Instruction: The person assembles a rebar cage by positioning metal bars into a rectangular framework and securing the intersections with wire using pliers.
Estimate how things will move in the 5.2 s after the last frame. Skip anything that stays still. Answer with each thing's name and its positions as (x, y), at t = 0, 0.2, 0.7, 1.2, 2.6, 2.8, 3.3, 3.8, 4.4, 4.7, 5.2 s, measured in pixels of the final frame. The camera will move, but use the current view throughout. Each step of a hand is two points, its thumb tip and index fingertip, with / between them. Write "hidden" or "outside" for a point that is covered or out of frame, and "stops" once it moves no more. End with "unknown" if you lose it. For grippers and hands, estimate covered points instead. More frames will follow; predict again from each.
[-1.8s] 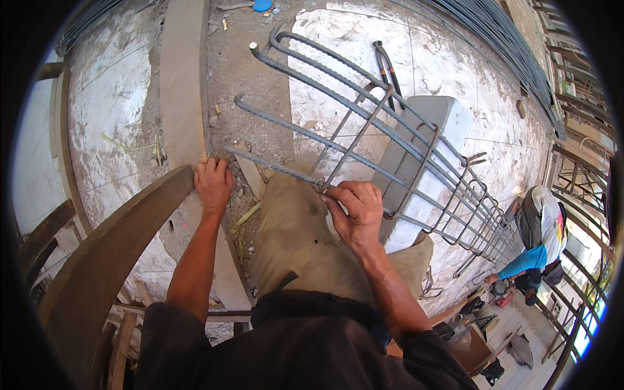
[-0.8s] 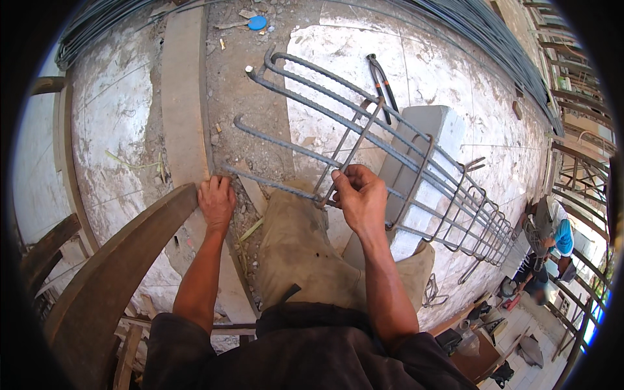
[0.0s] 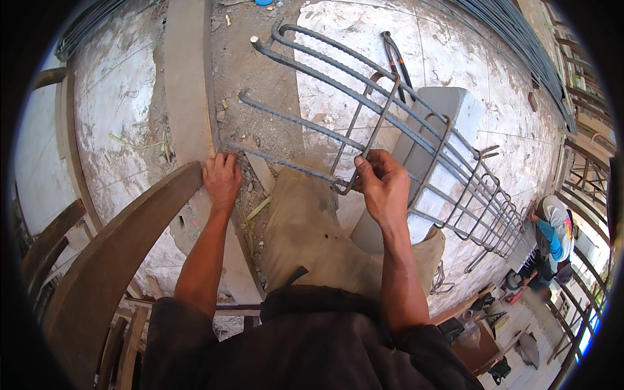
right hand: (360, 160)/(363, 162) (367, 162)/(369, 163) (370, 162)/(372, 162) (361, 157)/(364, 160) (349, 155)/(354, 156) (345, 154)/(350, 155) (338, 149)/(344, 151) (350, 147)/(354, 149) (350, 151)/(354, 153) (343, 153)/(347, 156) (343, 155)/(348, 158)

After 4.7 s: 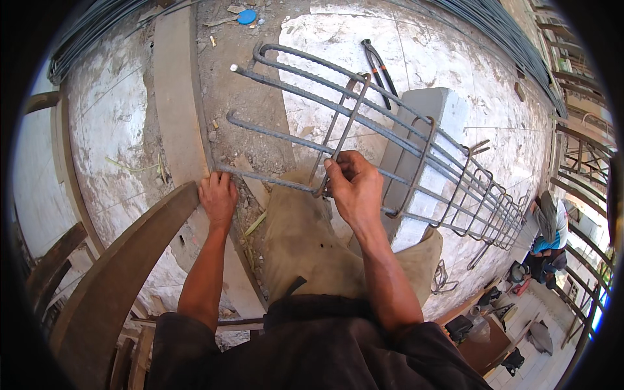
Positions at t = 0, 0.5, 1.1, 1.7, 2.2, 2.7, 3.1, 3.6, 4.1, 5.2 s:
steel rebar cage: (397, 152) (396, 150) (401, 142) (405, 124) (401, 126) (400, 155) (408, 165) (413, 163) (427, 184) (419, 183)
left hand: (229, 184)/(227, 177) (228, 183)/(225, 179) (227, 186)/(226, 179) (224, 193)/(223, 188) (226, 192)/(225, 189) (228, 188)/(226, 182) (230, 175)/(227, 168) (292, 197)/(282, 181) (315, 186)/(309, 176) (311, 187)/(306, 177)
right hand: (330, 163)/(334, 165) (331, 165)/(336, 167) (335, 169)/(340, 170) (326, 173)/(333, 170) (327, 177)/(334, 174) (331, 171)/(336, 175) (322, 150)/(329, 150) (317, 144)/(323, 144) (322, 138)/(332, 142) (396, 177)/(401, 174)

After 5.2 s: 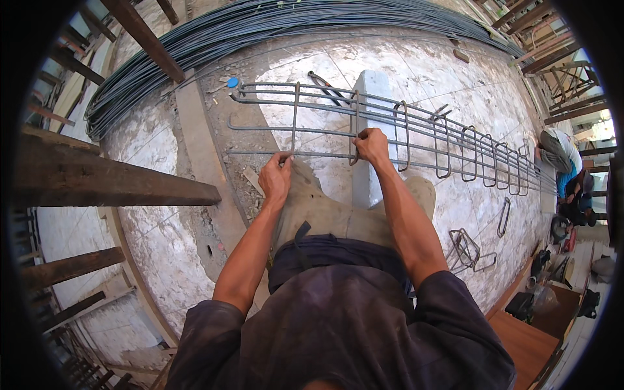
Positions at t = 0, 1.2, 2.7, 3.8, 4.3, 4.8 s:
steel rebar cage: (369, 134) (367, 129) (439, 143) (355, 124) (355, 125) (364, 129)
small coil of tie wire: hidden hidden hidden hidden (257, 204) (286, 209)
left hand: (291, 158)/(287, 155) (293, 156)/(288, 154) (298, 170)/(278, 141) (248, 183)/(252, 178) (234, 155)/(234, 159) (234, 145)/(238, 143)
right hand: (354, 140)/(359, 139) (346, 138)/(353, 138) (286, 180)/(282, 160) (306, 188)/(304, 192) (281, 191)/(282, 194) (315, 182)/(313, 186)

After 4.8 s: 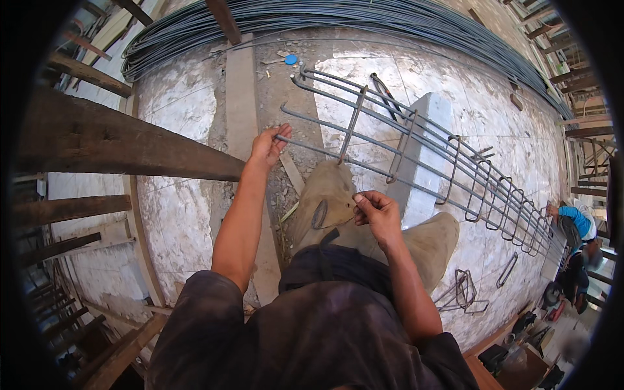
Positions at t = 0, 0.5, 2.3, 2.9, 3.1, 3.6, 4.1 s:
small coil of tie wire: (320, 214) (323, 200) (311, 177) (325, 174) (336, 180) (345, 195) (343, 197)
right hand: (357, 196)/(354, 198) (359, 178)/(354, 181) (337, 163)/(344, 155) (351, 156)/(352, 159) (352, 154)/(353, 161) (350, 160)/(358, 167) (355, 162)/(353, 171)

